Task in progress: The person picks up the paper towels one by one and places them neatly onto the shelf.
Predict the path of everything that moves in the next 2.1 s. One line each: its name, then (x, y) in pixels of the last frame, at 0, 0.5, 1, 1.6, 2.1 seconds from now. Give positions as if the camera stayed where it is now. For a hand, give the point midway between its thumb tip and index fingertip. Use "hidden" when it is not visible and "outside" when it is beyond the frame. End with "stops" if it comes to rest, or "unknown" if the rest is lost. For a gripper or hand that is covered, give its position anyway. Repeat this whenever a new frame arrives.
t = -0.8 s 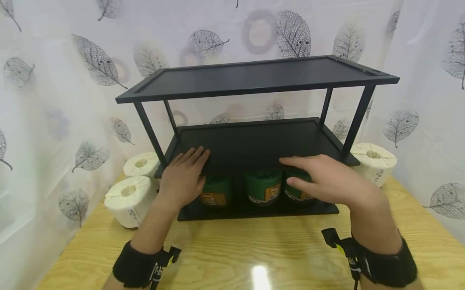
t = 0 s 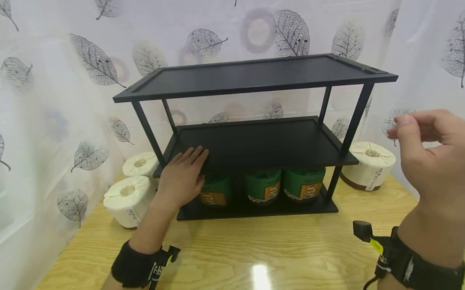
right hand: (401, 118) (400, 116) (365, 144) (366, 158) (366, 149)

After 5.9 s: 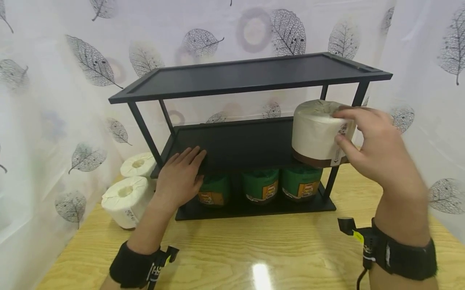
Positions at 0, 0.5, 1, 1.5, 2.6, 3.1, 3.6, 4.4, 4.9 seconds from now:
white wrapped paper roll with brown base: (323, 134) (313, 127) (310, 123) (310, 122) (307, 123) (306, 124) stops
right hand: (337, 126) (323, 121) (312, 117) (336, 110) (323, 118) (323, 117) (325, 119) (317, 127) (322, 119)

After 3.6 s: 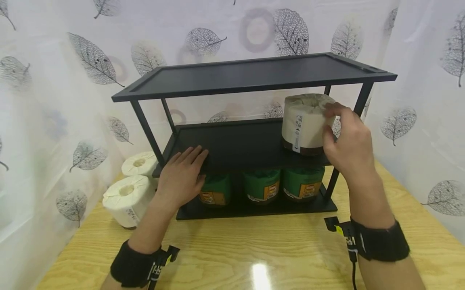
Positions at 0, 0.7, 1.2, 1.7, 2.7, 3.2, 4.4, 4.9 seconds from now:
right hand: (329, 120) (321, 128) (325, 119) (326, 118) (339, 113) (335, 116) (330, 118) (329, 117)

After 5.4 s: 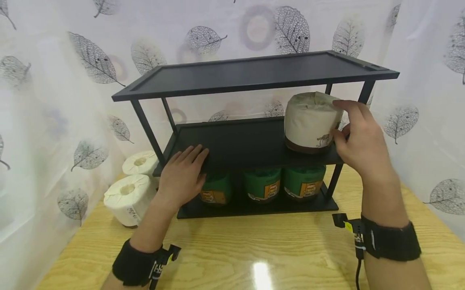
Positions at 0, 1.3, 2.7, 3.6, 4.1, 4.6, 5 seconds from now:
right hand: (337, 116) (309, 121) (331, 114) (336, 114) (332, 113) (328, 114) (326, 114)

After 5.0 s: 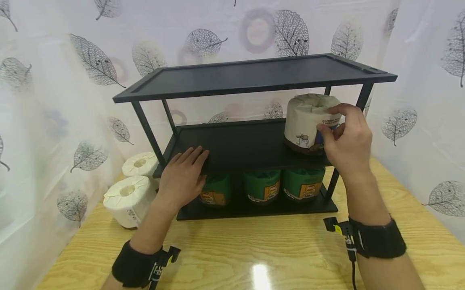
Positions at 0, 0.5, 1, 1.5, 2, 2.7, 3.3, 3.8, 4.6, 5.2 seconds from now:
white wrapped paper roll with brown base: (131, 201) (131, 201) (131, 201) (131, 201) (131, 201) (131, 201) (131, 201) (134, 203) (135, 202) (142, 203)
right hand: (326, 115) (341, 112) (332, 115) (331, 115) (369, 106) (344, 124) stops

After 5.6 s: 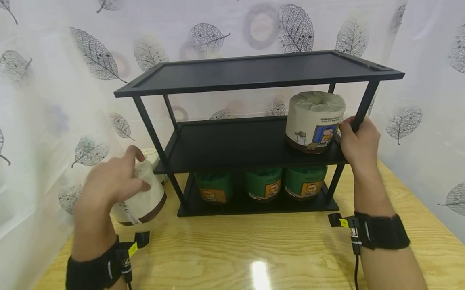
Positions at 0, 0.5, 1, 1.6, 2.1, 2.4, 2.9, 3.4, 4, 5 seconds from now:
white wrapped paper roll with brown base: (136, 193) (121, 180) (130, 178) (178, 158) (192, 148) (196, 146) (197, 145) (197, 145) (219, 137) (226, 134)
left hand: (145, 172) (133, 164) (141, 171) (182, 169) (198, 159) (191, 148) (177, 146) (178, 145) (210, 154) (216, 129)

